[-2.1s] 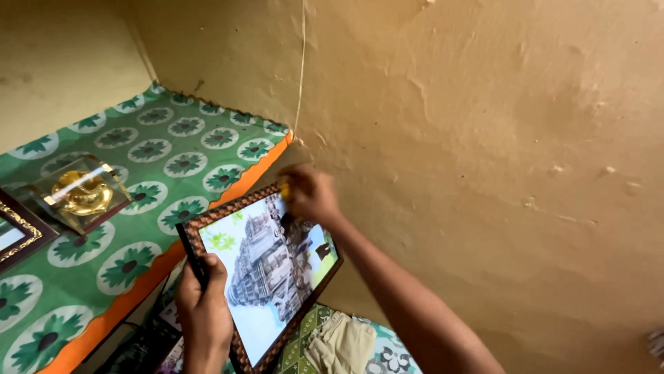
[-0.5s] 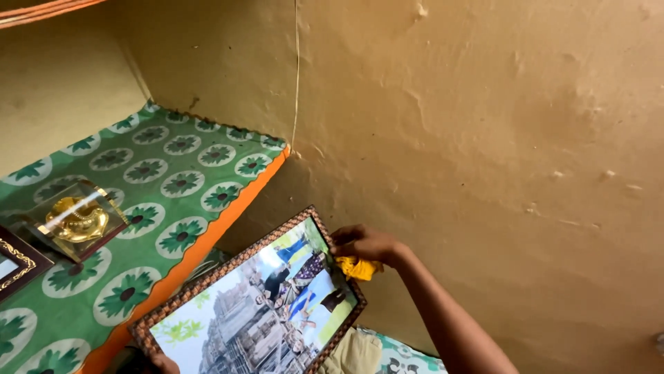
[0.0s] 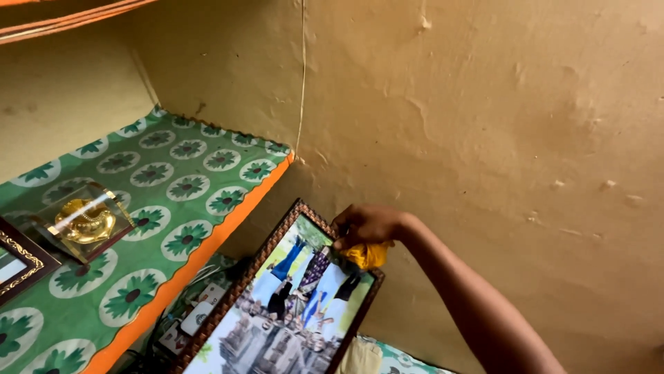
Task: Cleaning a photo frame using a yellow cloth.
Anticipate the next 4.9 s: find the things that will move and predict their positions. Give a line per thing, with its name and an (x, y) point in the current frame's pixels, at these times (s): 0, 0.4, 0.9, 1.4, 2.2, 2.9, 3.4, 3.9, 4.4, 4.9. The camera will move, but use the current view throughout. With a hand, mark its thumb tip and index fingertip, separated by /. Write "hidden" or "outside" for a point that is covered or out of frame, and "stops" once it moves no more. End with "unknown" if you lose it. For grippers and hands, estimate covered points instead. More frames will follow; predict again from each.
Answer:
photo frame with woven brown border: (282, 317) (306, 325) (291, 303) (292, 297) (283, 286) (273, 282) (279, 285) stops
yellow cloth: (366, 255) (359, 234) (327, 187) (273, 209) (256, 199) (283, 190) (291, 188) (309, 187) (319, 179) (301, 189)
right hand: (337, 249)/(346, 245) (328, 243)/(328, 236) (323, 158)/(316, 161) (279, 220)/(271, 195) (263, 222)/(251, 201) (290, 205)/(284, 180) (296, 202)/(291, 181) (318, 186)/(310, 171) (332, 183)/(324, 166) (316, 188)/(299, 181)

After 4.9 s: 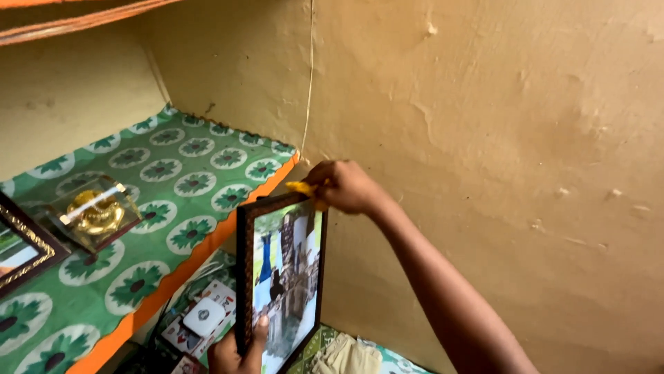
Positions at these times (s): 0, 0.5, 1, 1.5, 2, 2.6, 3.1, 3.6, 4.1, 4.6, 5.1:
photo frame with woven brown border: (284, 286) (286, 288) (283, 289) (276, 287) (287, 289) (279, 287) (293, 284) (274, 271) (269, 265) (284, 276) (254, 249)
yellow cloth: (305, 190) (269, 203) (279, 190) (309, 181) (295, 182) (315, 203) (247, 248) (279, 268) (253, 312) (260, 199) (275, 213)
left hand: (263, 318)/(258, 339) (269, 318)/(264, 327) (267, 321)/(261, 333) (259, 321)/(257, 317) (266, 320)/(264, 330) (247, 314)/(252, 315) (248, 300)/(259, 306) (222, 286)/(233, 304) (213, 280)/(229, 279) (232, 285)/(238, 286) (199, 259)/(205, 262)
right hand: (320, 189)/(303, 182) (293, 210)/(276, 199) (294, 211)/(284, 190) (321, 218)/(309, 184) (306, 208)/(305, 176) (324, 204)/(323, 176) (260, 279)/(241, 252) (319, 277)/(302, 278) (276, 345)/(247, 334) (266, 226)/(260, 203) (285, 228)/(281, 205)

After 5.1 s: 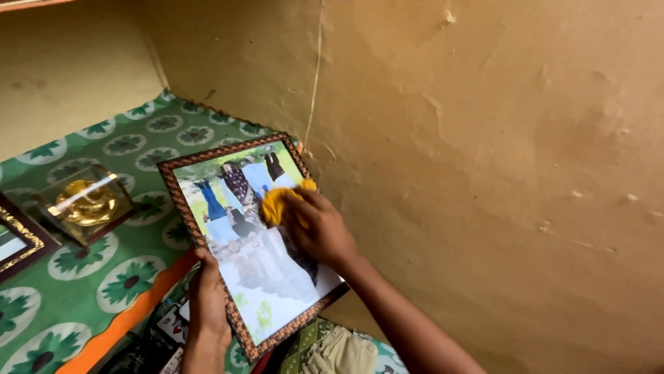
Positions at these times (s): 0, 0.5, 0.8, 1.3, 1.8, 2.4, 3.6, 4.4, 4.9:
photo frame with woven brown border: (256, 239) (271, 254) (269, 251) (248, 241) (246, 235) (250, 244) (255, 254) (295, 274) (297, 270)
yellow cloth: (278, 204) (230, 192) (280, 172) (295, 260) (295, 280) (325, 258) (321, 269) (271, 181) (250, 185)
left hand: (201, 248)/(207, 251) (217, 257)/(224, 272) (214, 259)/(214, 264) (192, 251)/(197, 259) (188, 251)/(203, 252) (193, 257)/(195, 267) (198, 265)/(205, 271) (251, 277)/(251, 282) (251, 277)/(255, 281)
right hand: (289, 219)/(285, 196) (239, 217)/(227, 193) (287, 188)/(285, 172) (310, 283)/(304, 264) (319, 295)/(305, 273) (339, 271)/(331, 254) (333, 290)/(329, 271) (272, 196)/(261, 175) (260, 203)/(246, 176)

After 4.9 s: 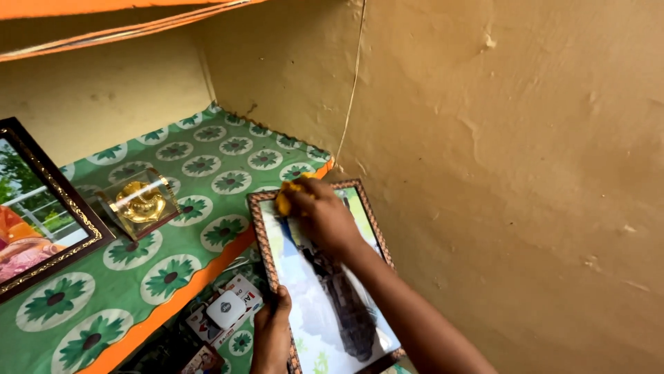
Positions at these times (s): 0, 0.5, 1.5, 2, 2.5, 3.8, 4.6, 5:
photo frame with woven brown border: (325, 283) (310, 274) (280, 256) (282, 263) (333, 288) (322, 276) (312, 276) (318, 279)
yellow cloth: (288, 196) (331, 198) (305, 326) (346, 275) (346, 191) (287, 264) (398, 298) (435, 309)
left hand: (282, 285)/(283, 290) (262, 279)/(258, 283) (230, 271)/(227, 278) (235, 274)/(228, 280) (288, 293)/(291, 304) (254, 287)/(279, 288) (244, 276)/(255, 290) (239, 294)/(252, 303)
right hand: (297, 214)/(286, 187) (341, 217)/(334, 194) (324, 344)/(308, 331) (355, 294)/(343, 274) (350, 202)/(343, 182) (277, 304)/(266, 279) unknown

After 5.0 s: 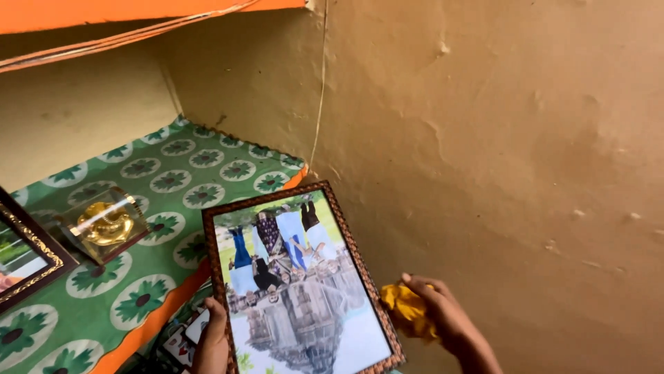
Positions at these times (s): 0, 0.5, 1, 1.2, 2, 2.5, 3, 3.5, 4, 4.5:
photo frame with woven brown border: (297, 289) (301, 292) (243, 246) (234, 247) (216, 239) (214, 241) (207, 250) (206, 250) (213, 249) (212, 248)
yellow cloth: (408, 309) (401, 326) (329, 298) (318, 298) (250, 274) (267, 240) (272, 224) (284, 217) (303, 263) (253, 291)
left hand: (214, 313)/(230, 320) (213, 278)/(253, 282) (258, 354)/(258, 318) (259, 328)/(248, 299) (199, 284)/(218, 272) (195, 288)/(206, 274) (189, 293)/(201, 279) (190, 291)/(199, 277) (197, 289)/(208, 277) (197, 288)/(210, 278)
right hand: (407, 280)/(400, 296) (378, 297)/(371, 291) (312, 261)/(308, 264) (298, 267)/(290, 275) (280, 309)/(255, 293) (293, 270)/(272, 255) (289, 257)/(268, 247) (299, 271)/(276, 244) (305, 229)/(294, 243) (262, 299)/(251, 284)

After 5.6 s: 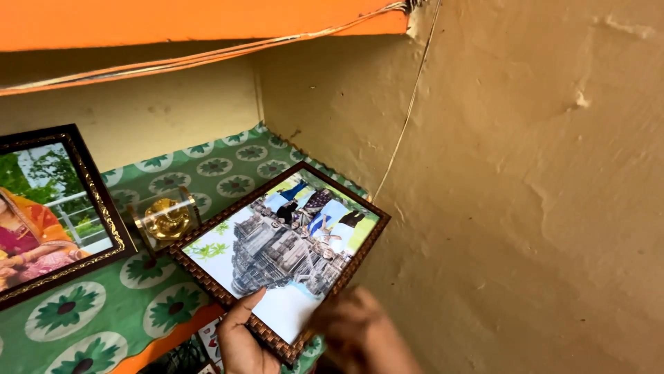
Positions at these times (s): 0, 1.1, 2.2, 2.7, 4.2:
yellow cloth: (313, 328) (366, 261) (365, 251) (381, 263) (347, 331)
left hand: (257, 288)/(270, 280) (253, 285)/(262, 274) (249, 290)/(256, 288) (248, 290)/(257, 287) (261, 288)/(272, 281)
right hand: (338, 335)/(321, 322) (365, 280)/(353, 264) (382, 262)/(370, 252) (388, 252)/(377, 240) (352, 314)/(342, 298)

